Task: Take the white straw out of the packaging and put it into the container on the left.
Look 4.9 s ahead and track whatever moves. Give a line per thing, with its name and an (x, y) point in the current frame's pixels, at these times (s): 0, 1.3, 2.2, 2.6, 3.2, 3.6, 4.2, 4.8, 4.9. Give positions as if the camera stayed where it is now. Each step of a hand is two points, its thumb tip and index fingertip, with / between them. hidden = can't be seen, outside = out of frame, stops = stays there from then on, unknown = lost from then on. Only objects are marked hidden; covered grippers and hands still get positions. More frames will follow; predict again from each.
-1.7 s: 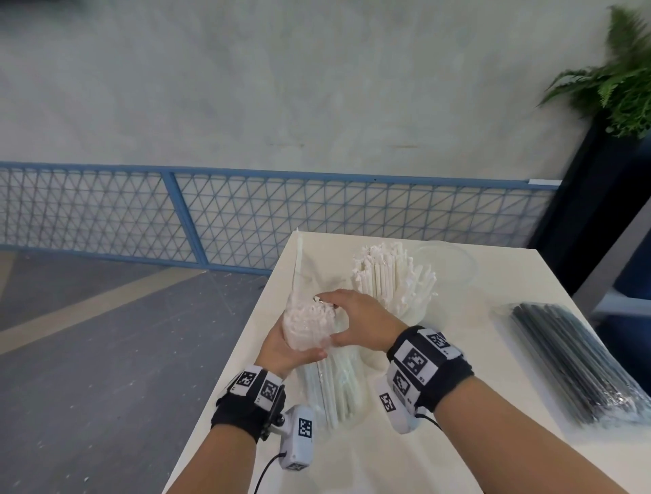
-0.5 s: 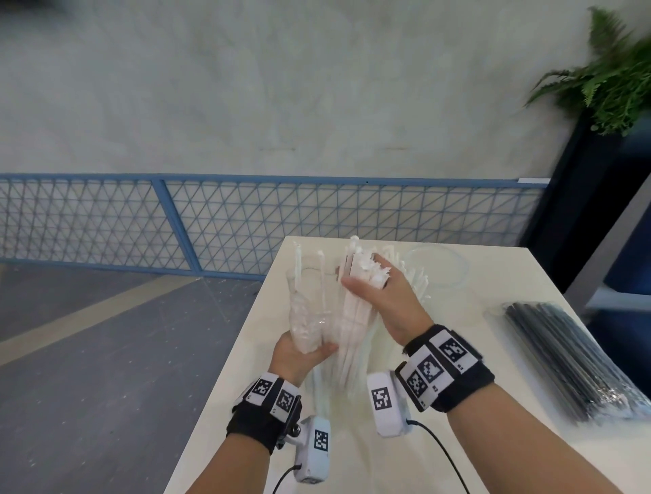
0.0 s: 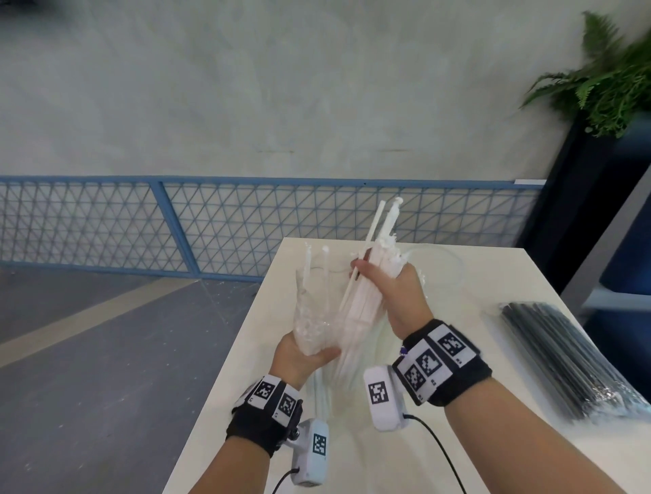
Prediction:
clear plastic straw bag: (321, 338) (320, 334) (323, 336) (323, 338) (316, 337) (318, 338) (312, 346) (319, 355) (323, 344)
bundle of white wrapped straws: (366, 300) (442, 221) (382, 275) (401, 288) (381, 266) (384, 287) stops
bundle of white wrapped straws: (315, 351) (305, 354) (311, 356) (310, 358) (305, 357) (307, 358) (314, 359) (324, 366) (330, 354)
left hand: (342, 349)/(325, 334) (323, 333)/(315, 334) (330, 331)/(319, 334) (326, 333)/(320, 336) (323, 334)/(316, 335) (323, 341)/(318, 335) (332, 367)/(322, 328) (337, 377)/(326, 340) (349, 371)/(331, 332)
right hand: (352, 264)/(355, 263) (460, 179)/(464, 182) (365, 265)/(376, 260) (368, 302)/(423, 263) (371, 273)/(383, 253) (386, 260)/(401, 245) (322, 348)/(313, 326) (310, 341)/(311, 319) (321, 326)/(321, 309)

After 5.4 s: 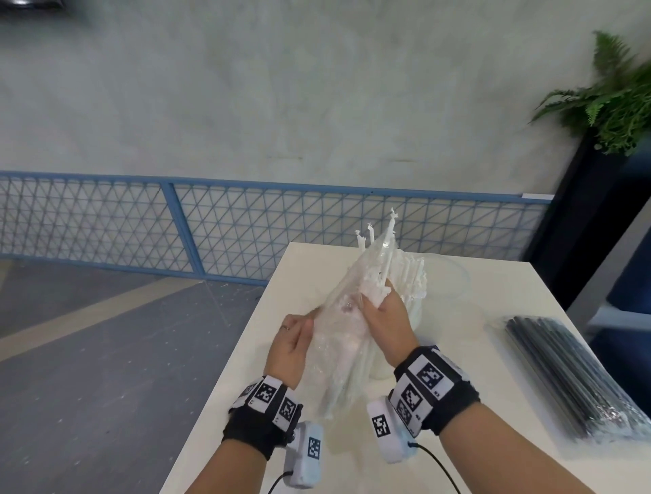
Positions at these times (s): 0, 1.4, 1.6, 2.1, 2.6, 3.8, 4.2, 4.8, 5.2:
clear plastic straw bag: (341, 331) (331, 341) (334, 340) (345, 331) (327, 336) (321, 321) (327, 319) (327, 318) (328, 325)
bundle of white wrapped straws: (358, 336) (360, 328) (362, 326) (372, 286) (421, 240) (423, 238) (422, 249) (390, 283) (386, 285)
left hand: (311, 315)/(322, 305) (295, 292)/(295, 298) (320, 290)/(300, 276) (358, 361)/(349, 350) (326, 343)/(312, 342) (312, 306)/(308, 312) (318, 301)/(314, 306) (323, 303)/(315, 308) (320, 309)/(313, 313)
right hand: (357, 289)/(359, 278) (347, 322)/(342, 318) (350, 306)/(348, 294) (373, 237)/(374, 234) (403, 221)/(407, 228) (414, 219)/(412, 229) (413, 224)/(414, 225) (383, 249)/(384, 248) (363, 274)/(388, 241)

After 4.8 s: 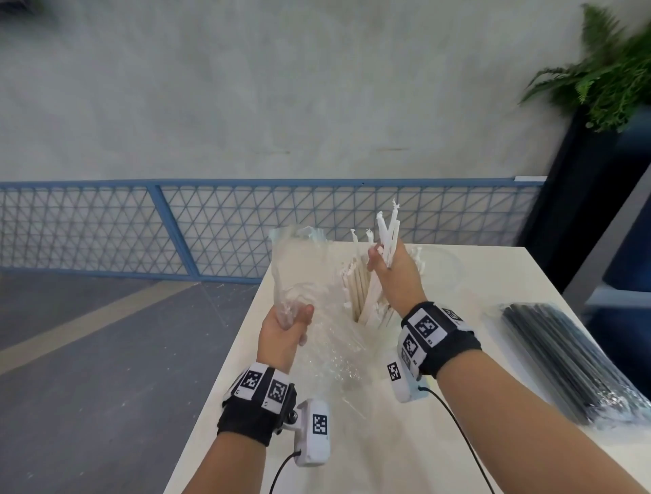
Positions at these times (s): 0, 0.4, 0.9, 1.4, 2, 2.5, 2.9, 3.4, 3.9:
clear plastic straw bag: (317, 321) (319, 328) (314, 336) (306, 332) (323, 348) (350, 403) (358, 408) (337, 424) (318, 442)
bundle of white wrapped straws: (381, 280) (377, 283) (383, 299) (386, 276) hidden hidden hidden hidden hidden
left hand: (312, 306)/(305, 311) (309, 313)/(304, 316) (304, 314)/(299, 317) (296, 315)/(293, 320) (295, 334)/(304, 324) (310, 364)/(294, 353) (301, 366)/(293, 373) (303, 389)/(310, 386) (366, 465)/(351, 399)
right hand: (372, 246)/(374, 244) (352, 273)/(377, 237) (362, 292)/(407, 254) (373, 270)/(393, 241) (414, 368)/(398, 375) (409, 399)/(411, 394) (417, 400)/(422, 389) (372, 454)/(388, 397) (359, 446)/(384, 385)

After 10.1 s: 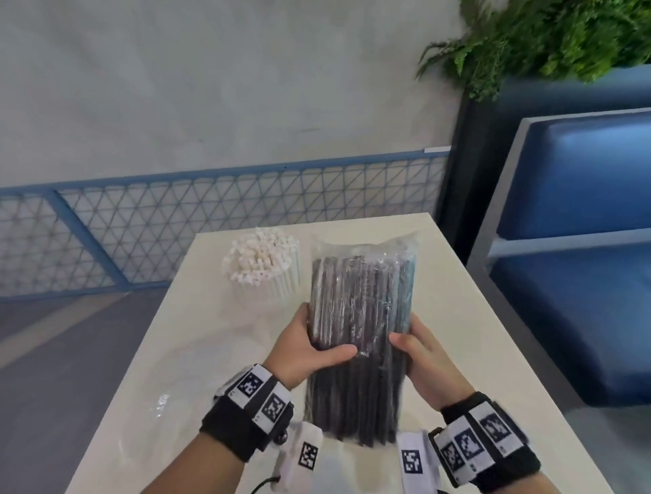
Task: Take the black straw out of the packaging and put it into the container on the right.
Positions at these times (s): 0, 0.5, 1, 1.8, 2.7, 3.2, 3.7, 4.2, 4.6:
plastic pack of black straws: (359, 344) (326, 339) (323, 333) (319, 335) (312, 335) (315, 343) (318, 348) stops
left hand: (358, 353)/(333, 311) (333, 356)/(308, 308) (331, 350)/(298, 299) (330, 351)/(287, 302) (317, 351)/(293, 300) (320, 359)/(302, 312) (324, 361)/(309, 314) (325, 365)/(310, 320) (319, 372)/(302, 312)
right hand: (387, 336)/(375, 305) (373, 284)/(387, 266) (382, 264)/(384, 259) (370, 268)/(362, 281) (357, 278)/(349, 263) (353, 276)/(353, 272) (334, 276)/(341, 280) (331, 277)/(342, 277) (341, 235)/(361, 227)

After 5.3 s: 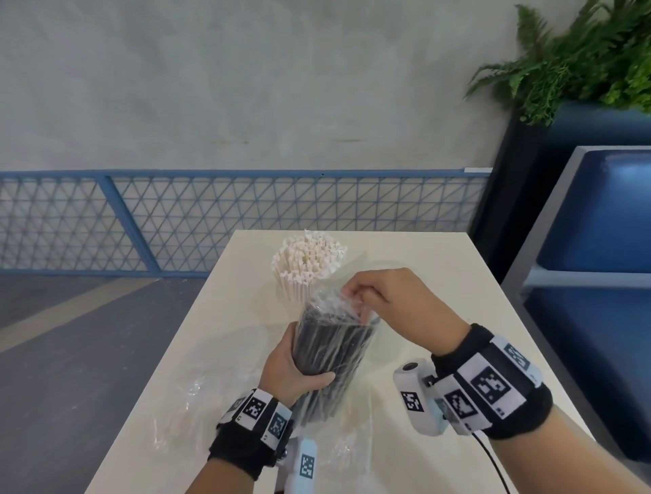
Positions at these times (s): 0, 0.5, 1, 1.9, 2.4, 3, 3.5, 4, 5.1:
plastic pack of black straws: (329, 356) (321, 353) (322, 357) (317, 359) (316, 356) (309, 355) (314, 353) (322, 349) (323, 355)
bundle of black wrapped straws: hidden hidden hidden hidden (317, 279) (322, 275) (342, 252) (368, 223) (395, 216)
left hand: (335, 375)/(317, 328) (328, 374)/(306, 326) (341, 368)/(315, 307) (336, 362)/(312, 321) (328, 357)/(304, 320) (326, 350)/(298, 313) (330, 348)/(303, 309) (332, 346)/(308, 308) (332, 343)/(310, 313)
right hand: (361, 288)/(345, 299) (330, 296)/(324, 258) (333, 312)/(309, 295) (322, 312)/(317, 318) (326, 263)/(346, 237) (301, 274)/(315, 259) (313, 255)/(322, 252) (330, 241)/(335, 235) (341, 250)/(347, 250)

